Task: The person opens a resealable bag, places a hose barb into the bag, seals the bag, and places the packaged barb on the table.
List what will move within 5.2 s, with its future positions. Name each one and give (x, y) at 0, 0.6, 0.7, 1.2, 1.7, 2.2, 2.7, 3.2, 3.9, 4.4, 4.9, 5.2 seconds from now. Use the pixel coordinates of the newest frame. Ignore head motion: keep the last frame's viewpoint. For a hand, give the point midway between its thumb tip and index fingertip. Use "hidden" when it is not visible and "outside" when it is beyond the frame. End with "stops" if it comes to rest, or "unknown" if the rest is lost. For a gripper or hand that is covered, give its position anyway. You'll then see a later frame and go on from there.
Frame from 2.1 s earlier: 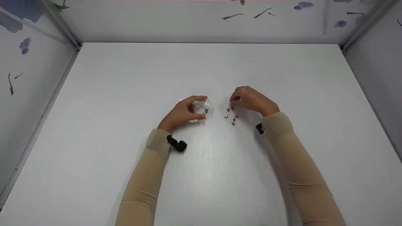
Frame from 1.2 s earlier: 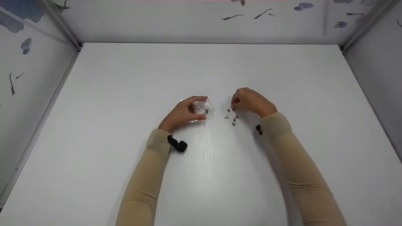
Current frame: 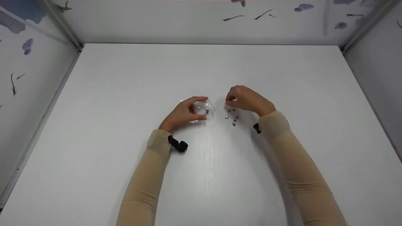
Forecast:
small metal hose barb: (225, 103) (215, 102) (214, 102) (210, 104) hidden hidden hidden hidden hidden hidden hidden hidden
right hand: (230, 105) (220, 105) (219, 105) (214, 106) (213, 107) (220, 107) (228, 108) (234, 111) stops

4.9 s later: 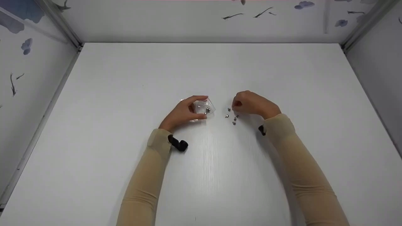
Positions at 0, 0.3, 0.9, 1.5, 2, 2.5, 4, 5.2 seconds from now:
small metal hose barb: (233, 109) (232, 109) (229, 104) (220, 102) (213, 102) (210, 104) hidden hidden
right hand: (236, 111) (236, 110) (233, 107) (225, 104) (218, 105) (215, 106) (232, 111) (232, 112)

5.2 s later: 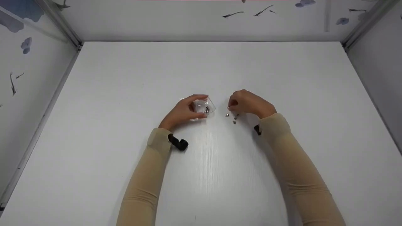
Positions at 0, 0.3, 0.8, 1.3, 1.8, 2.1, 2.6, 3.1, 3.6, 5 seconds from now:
small metal hose barb: (229, 109) (228, 109) (229, 108) (227, 106) (220, 103) (217, 102) (211, 102) (209, 103) hidden hidden
right hand: (232, 111) (232, 111) (233, 110) (231, 108) (225, 106) (222, 104) (215, 105) (213, 106) (217, 106) (231, 116)

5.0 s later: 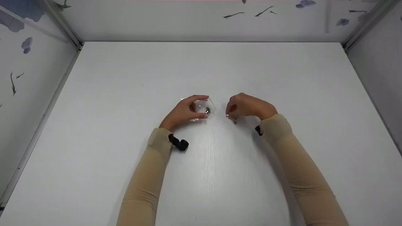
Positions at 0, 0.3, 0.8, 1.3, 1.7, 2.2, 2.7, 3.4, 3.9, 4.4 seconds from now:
small metal hose barb: (227, 116) (227, 115) (227, 114) (225, 111) (223, 109) (219, 105) (213, 104) hidden hidden hidden
right hand: (231, 117) (230, 117) (229, 116) (228, 114) (227, 111) (223, 107) (218, 106) (215, 106) (223, 108) (233, 112)

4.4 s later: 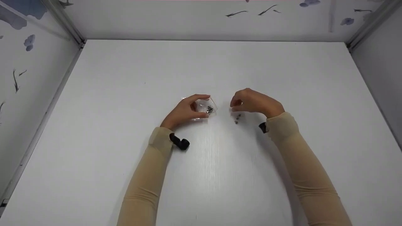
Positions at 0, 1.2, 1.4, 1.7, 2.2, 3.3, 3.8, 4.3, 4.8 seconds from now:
small metal hose barb: (239, 116) (239, 115) (238, 114) (235, 112) (226, 104) (210, 104) hidden hidden hidden
right hand: (235, 112) (242, 117) (241, 116) (239, 113) (231, 108) (216, 106) (219, 107) (228, 111) (236, 115)

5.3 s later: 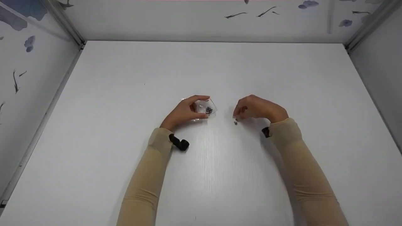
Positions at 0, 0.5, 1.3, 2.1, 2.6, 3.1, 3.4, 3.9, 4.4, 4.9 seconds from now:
small metal hose barb: (237, 119) (236, 119) (234, 117) (221, 107) (213, 105) (211, 106) hidden hidden hidden hidden
right hand: (239, 119) (238, 121) (237, 117) (225, 108) (217, 107) (215, 107) (217, 108) (225, 113) (235, 119) (239, 124)

